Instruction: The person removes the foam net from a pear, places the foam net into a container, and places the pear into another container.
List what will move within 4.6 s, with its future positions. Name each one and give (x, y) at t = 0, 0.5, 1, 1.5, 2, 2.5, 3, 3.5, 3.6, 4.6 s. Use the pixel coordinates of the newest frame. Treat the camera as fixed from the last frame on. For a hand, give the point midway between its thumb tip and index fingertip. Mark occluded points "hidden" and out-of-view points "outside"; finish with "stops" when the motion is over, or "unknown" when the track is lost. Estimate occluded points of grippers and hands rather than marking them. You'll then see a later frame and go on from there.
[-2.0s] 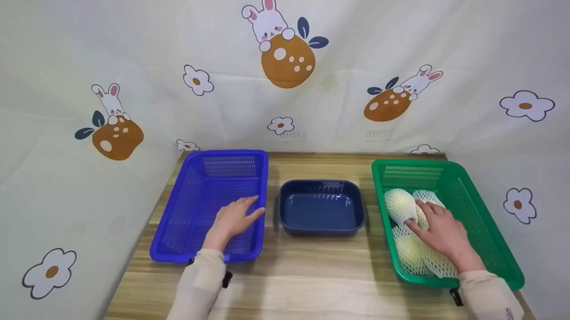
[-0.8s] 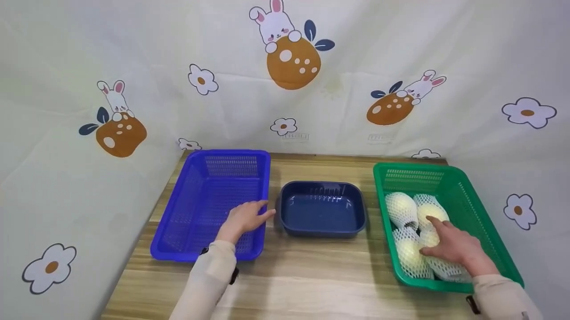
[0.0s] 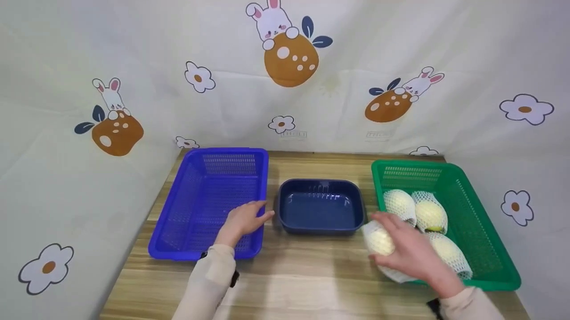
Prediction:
yellow pear: (386, 244) (332, 266) (328, 267) (325, 262) (326, 257) stops
white foam net: (387, 249) (331, 267) (327, 268) (324, 263) (325, 257) stops
left hand: (266, 210) (266, 210) (266, 212) (266, 212) (267, 213) (310, 245) (312, 253) stops
right hand: (366, 238) (316, 265) (312, 268) (309, 263) (318, 260) stops

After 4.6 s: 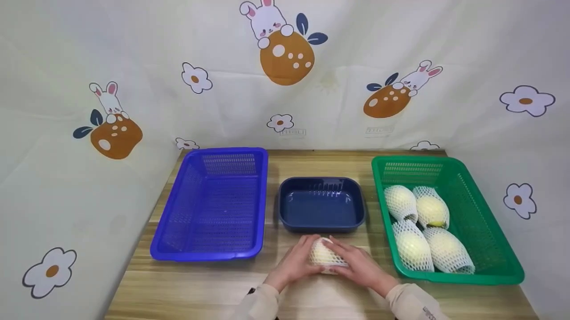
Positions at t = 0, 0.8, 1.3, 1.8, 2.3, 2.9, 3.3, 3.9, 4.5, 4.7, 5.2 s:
yellow pear: (324, 253) (324, 257) (323, 259) (321, 260) (320, 260) (320, 260) (319, 261) (318, 261) (315, 261) (314, 263) (308, 260)
white foam net: (328, 254) (327, 255) (327, 258) (328, 259) (328, 259) (328, 260) (329, 261) (329, 262) (334, 261) (335, 264) (335, 259)
right hand: (323, 257) (327, 259) (325, 261) (324, 263) (327, 262) (324, 262) (327, 259) (327, 257) (332, 254) stops

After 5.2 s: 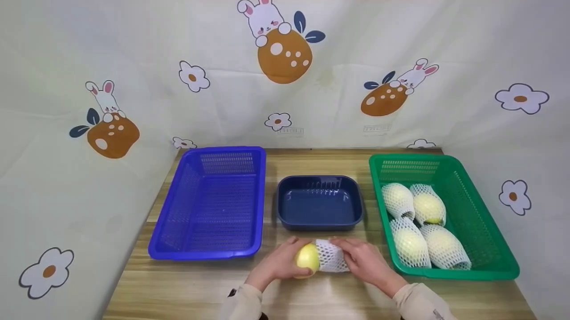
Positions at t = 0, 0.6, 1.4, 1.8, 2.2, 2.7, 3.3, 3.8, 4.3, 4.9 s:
yellow pear: (306, 258) (260, 205) (228, 199) (226, 209) (230, 215) (232, 220) (234, 223) (235, 223) (230, 231) (230, 231)
white foam net: (333, 256) (324, 207) (315, 189) (318, 193) (320, 196) (313, 199) (314, 208) stops
left hand: (309, 258) (264, 206) (232, 201) (228, 210) (230, 215) (232, 221) (235, 224) (237, 225) (242, 218) (263, 216)
right hand: (333, 249) (328, 203) (320, 182) (324, 187) (328, 192) (324, 196) (322, 212) (326, 202) (341, 193) (394, 199)

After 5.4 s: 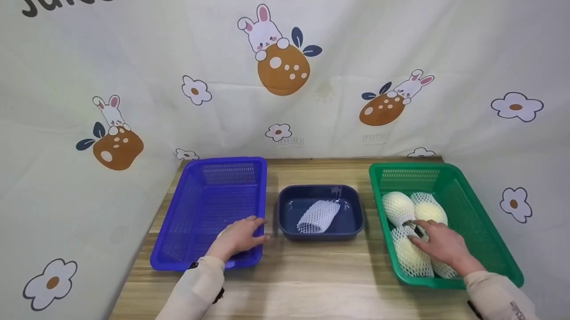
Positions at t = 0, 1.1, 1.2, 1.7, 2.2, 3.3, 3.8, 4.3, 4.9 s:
yellow pear: (411, 252) (406, 249) (406, 246) (409, 233) (372, 234) (322, 265) (322, 269) (322, 268) (324, 264)
white foam net: (411, 253) (406, 251) (406, 249) (410, 238) (371, 235) (319, 263) (319, 267) (320, 267) (324, 265)
left hand: (265, 232) (264, 232) (264, 232) (265, 232) (265, 232) (299, 248) (308, 265) (309, 266) (315, 264)
right hand: (407, 233) (394, 249) (394, 247) (398, 232) (364, 233) (317, 268) (317, 273) (318, 269) (323, 271)

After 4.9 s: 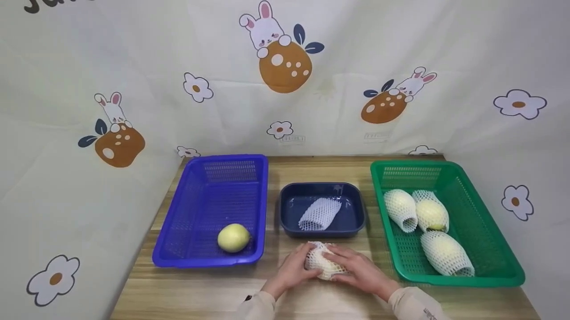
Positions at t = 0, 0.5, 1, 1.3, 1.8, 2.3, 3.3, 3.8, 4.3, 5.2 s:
yellow pear: (326, 261) (326, 261) (326, 261) (326, 263) (327, 265) (323, 264) (319, 264) (318, 265) (314, 265) (275, 214)
white foam net: (326, 261) (327, 261) (328, 261) (328, 263) (329, 265) (327, 264) (327, 266) (326, 267) (330, 266) (315, 202)
left hand: (317, 261) (318, 260) (318, 261) (315, 260) (313, 260) (313, 263) (313, 265) (312, 266) (314, 267) (277, 215)
right hand: (325, 269) (327, 267) (326, 266) (327, 267) (328, 269) (327, 268) (323, 271) (323, 269) (329, 263) (319, 210)

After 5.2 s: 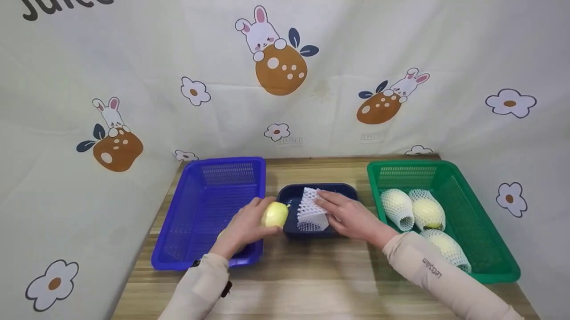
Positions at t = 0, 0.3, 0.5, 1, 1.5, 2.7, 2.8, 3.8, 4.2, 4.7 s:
yellow pear: (273, 215) (252, 201) (239, 198) (217, 206) (210, 222) (208, 239) (208, 240) (205, 241) stops
white foam net: (313, 203) (312, 185) (312, 180) (314, 180) (316, 199) (331, 206) (331, 206) (332, 204) (330, 204) (335, 205)
left hand: (275, 216) (254, 202) (240, 198) (216, 206) (210, 221) (205, 236) (204, 237) (207, 235) (216, 214) (247, 200)
right hand: (317, 210) (316, 192) (315, 185) (316, 186) (317, 203) (314, 217) (314, 217) (316, 215) (327, 208) (348, 201)

